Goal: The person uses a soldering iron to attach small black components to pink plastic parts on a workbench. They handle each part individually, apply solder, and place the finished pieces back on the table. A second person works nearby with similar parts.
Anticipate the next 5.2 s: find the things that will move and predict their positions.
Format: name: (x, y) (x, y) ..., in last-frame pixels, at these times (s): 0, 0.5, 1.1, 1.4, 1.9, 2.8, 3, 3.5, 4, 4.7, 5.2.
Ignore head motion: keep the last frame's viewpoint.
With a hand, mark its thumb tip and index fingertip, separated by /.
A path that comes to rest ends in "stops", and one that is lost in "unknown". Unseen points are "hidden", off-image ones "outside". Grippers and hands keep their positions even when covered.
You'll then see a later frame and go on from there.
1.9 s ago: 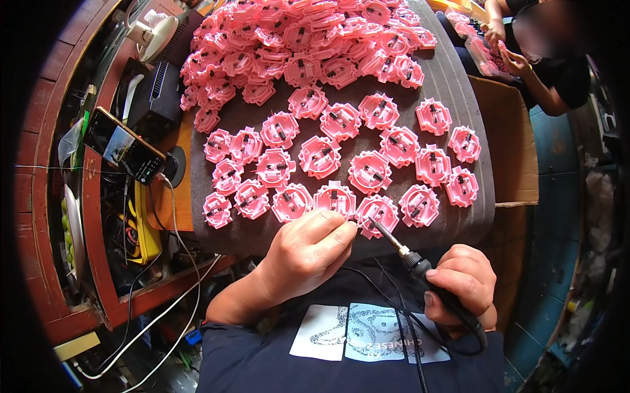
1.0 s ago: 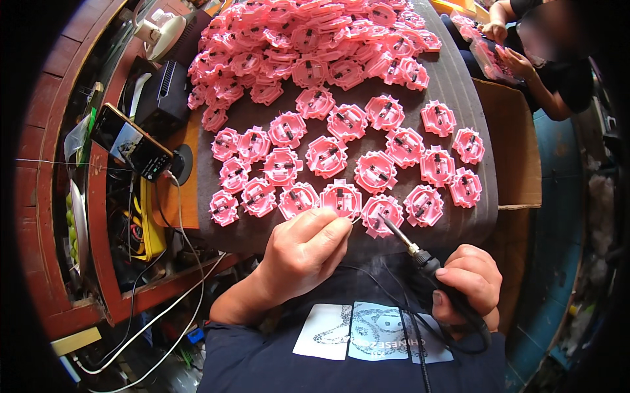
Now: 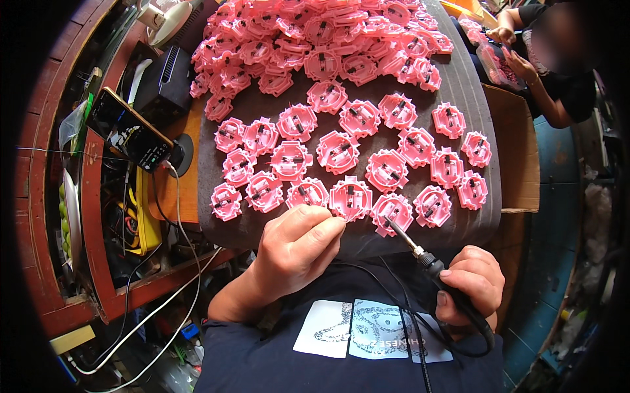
black-handled soldering iron: (436, 269) (441, 272) (419, 255) (412, 251) (411, 250) (414, 258) (414, 259) (418, 262) (409, 255) (403, 257) (410, 257)
thin solder wire: (348, 220) (345, 216) (347, 206) (350, 203) (354, 200) (354, 211) (355, 211) (347, 213) (347, 210) (348, 209) (327, 214)
left hand: (336, 231)/(345, 222) (335, 226)/(341, 216) (330, 222)/(342, 207) (336, 222)/(347, 206) (342, 217)/(349, 203) (338, 229)/(349, 217) (338, 230)/(347, 216) (331, 228)/(340, 216) (328, 227)/(340, 212) (332, 225)/(343, 210) (317, 222)/(318, 211)
right hand: (433, 291)/(442, 274) (436, 294)/(449, 275) (411, 279)/(422, 257) (407, 272)/(417, 251) (409, 271)/(415, 252) (412, 280)/(419, 261) (415, 282)/(419, 261) (417, 284)/(423, 264) (407, 279)/(414, 258) (405, 279)/(407, 259) (410, 281)/(412, 260)

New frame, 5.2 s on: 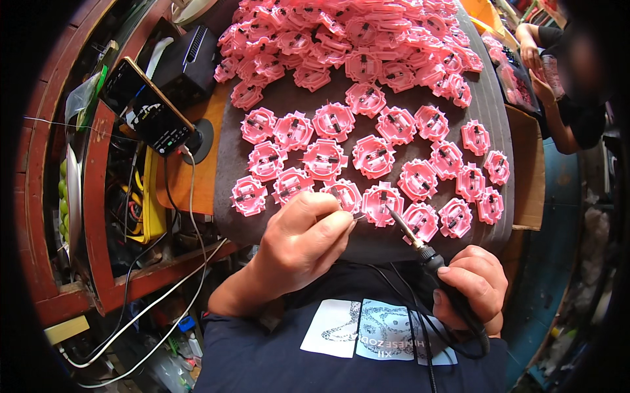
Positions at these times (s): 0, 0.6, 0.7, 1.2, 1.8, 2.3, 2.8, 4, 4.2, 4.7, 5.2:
black-handled soldering iron: (435, 265) (432, 267) (430, 267) (420, 266) (405, 260) (409, 258) (402, 251) (407, 255) (402, 259) stops
thin solder wire: (359, 218) (333, 224) (330, 222) (336, 215) (334, 215) (333, 214) (334, 209) (328, 215) (330, 217) (333, 215) (335, 214)
left hand: (346, 224)/(352, 214) (324, 229)/(323, 217) (323, 227)/(324, 218) (328, 230)/(331, 216) (325, 228)/(330, 218) (323, 226)/(328, 216) (326, 222)/(330, 209) (323, 226)/(322, 214) (323, 228)/(324, 217) (324, 228)/(326, 215) (326, 227)/(329, 215)
right hand: (431, 288)/(440, 269) (427, 290)/(436, 271) (425, 289)/(434, 271) (414, 292)/(424, 271) (401, 285)/(407, 263) (405, 283)/(414, 260) (399, 277)/(405, 253) (406, 282)/(408, 260) (402, 284)/(401, 262) stops

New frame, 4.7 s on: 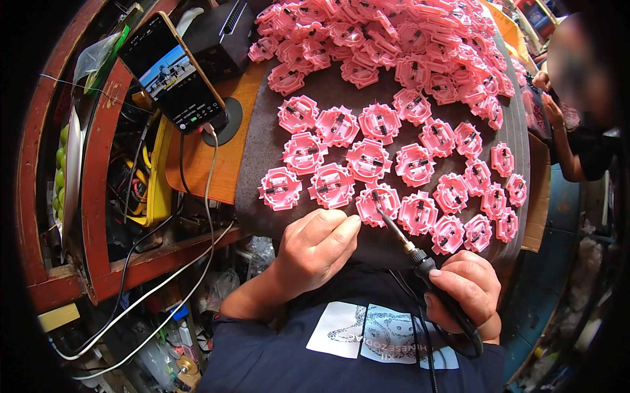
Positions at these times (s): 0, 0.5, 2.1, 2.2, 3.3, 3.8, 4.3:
black-handled soldering iron: (427, 268) (428, 269) (491, 253) (491, 252) (487, 248) (488, 249) (479, 251)
thin solder wire: (363, 218) (366, 217) (439, 202) (439, 200) (440, 196) (436, 195) (433, 200)
left hand: (351, 230)/(359, 218) (353, 229)/(362, 217) (419, 219)/(435, 207) (419, 217)/(434, 205) (417, 210)/(434, 199) (414, 209)/(431, 199) (414, 212)/(429, 203)
right hand: (423, 291)/(430, 273) (425, 290)/(431, 272) (481, 276)/(500, 259) (480, 275)/(499, 258) (475, 269)/(496, 249) (476, 270)/(496, 251) (469, 274)/(488, 254)

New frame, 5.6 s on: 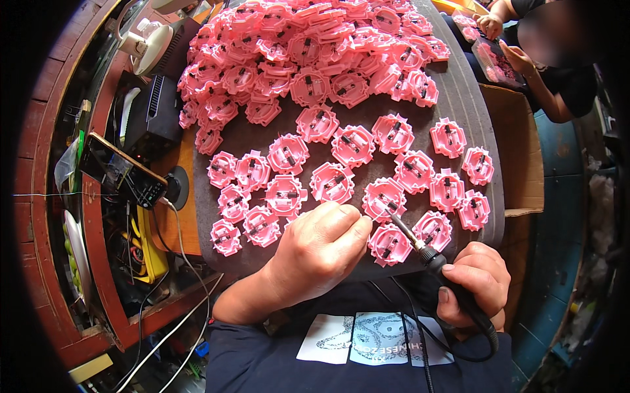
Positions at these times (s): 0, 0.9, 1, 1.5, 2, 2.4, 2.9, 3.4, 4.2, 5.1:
black-handled soldering iron: (438, 263) (441, 262) (442, 262) (475, 234) (467, 230) (465, 229) (470, 227) (461, 222) (459, 220) (466, 230)
thin solder wire: (376, 217) (363, 211) (365, 211) (404, 184) (416, 181) (415, 180) (409, 175) (408, 172) (406, 169) (408, 182)
left hand: (360, 233)/(368, 224) (350, 220)/(359, 213) (348, 221)/(356, 214) (380, 204)/(395, 190) (394, 204)/(406, 187) (393, 200)/(405, 184) (389, 195)/(399, 183) unknown
right hand: (435, 288)/(446, 268) (437, 287)/(449, 267) (438, 286)/(451, 266) (467, 257)/(484, 236) (460, 255)/(475, 235) (460, 253)/(475, 232) (463, 252)/(479, 231) (455, 247)/(471, 224) (454, 244)/(470, 221) (460, 254)/(476, 232)

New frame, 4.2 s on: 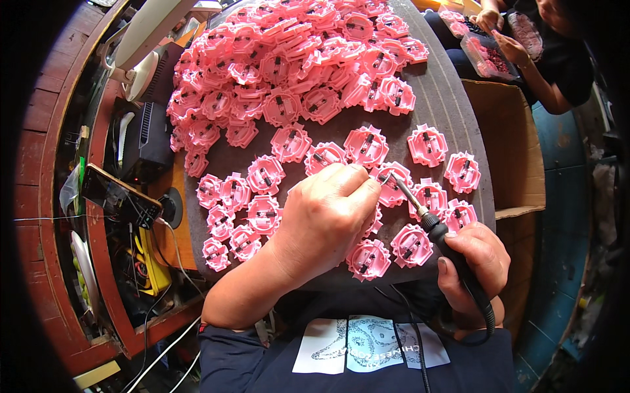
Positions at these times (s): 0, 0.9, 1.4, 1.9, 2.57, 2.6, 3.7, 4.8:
black-handled soldering iron: (439, 233) (447, 243) (444, 247) (443, 246) (453, 199) (450, 198) (435, 188) (430, 190)
thin solder wire: (383, 182) (385, 195) (385, 198) (386, 197) (346, 153) (353, 156) (367, 150) (357, 156)
left hand: (365, 202)/(370, 192) (365, 215)/(371, 204) (363, 221)/(372, 208) (366, 217)/(373, 206) (325, 169)/(336, 155) (331, 176)/(342, 164) (344, 175)/(357, 159) (331, 180)/(342, 165)
right hand: (436, 258)/(449, 235) (442, 267)/(456, 246) (438, 270)/(453, 249) (439, 270)/(453, 249) (453, 235)/(466, 203) (450, 231)/(462, 201) (437, 217)/(446, 189) (433, 221)/(441, 190)

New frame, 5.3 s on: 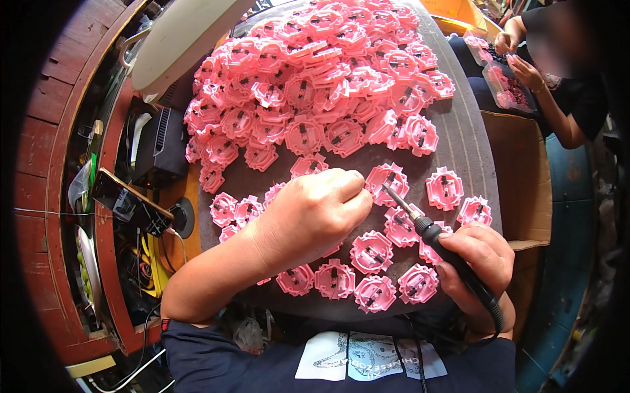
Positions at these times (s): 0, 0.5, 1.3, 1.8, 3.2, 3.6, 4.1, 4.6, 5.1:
black-handled soldering iron: (434, 236) (435, 236) (446, 242) (445, 243) (409, 247) (411, 246) (401, 238) stops
thin solder wire: (376, 193) (378, 189) (381, 198) (386, 198) (344, 207) (346, 205) (339, 197) stops
left hand: (350, 212)/(359, 201) (355, 211)/(359, 201) (357, 218)/(365, 208) (361, 215)/(365, 209) (322, 226)/(327, 218) (322, 224)/(327, 215) (317, 219)/(320, 205) (318, 219)/(324, 205) (320, 216)/(326, 202)
right hand: (435, 263)/(443, 237) (436, 264)/(444, 238) (447, 267)/(457, 244) (445, 269)/(456, 243) (411, 277)/(421, 252) (413, 276)/(425, 250) (400, 273)/(413, 244) (400, 272)/(409, 244) (402, 268)/(407, 247)

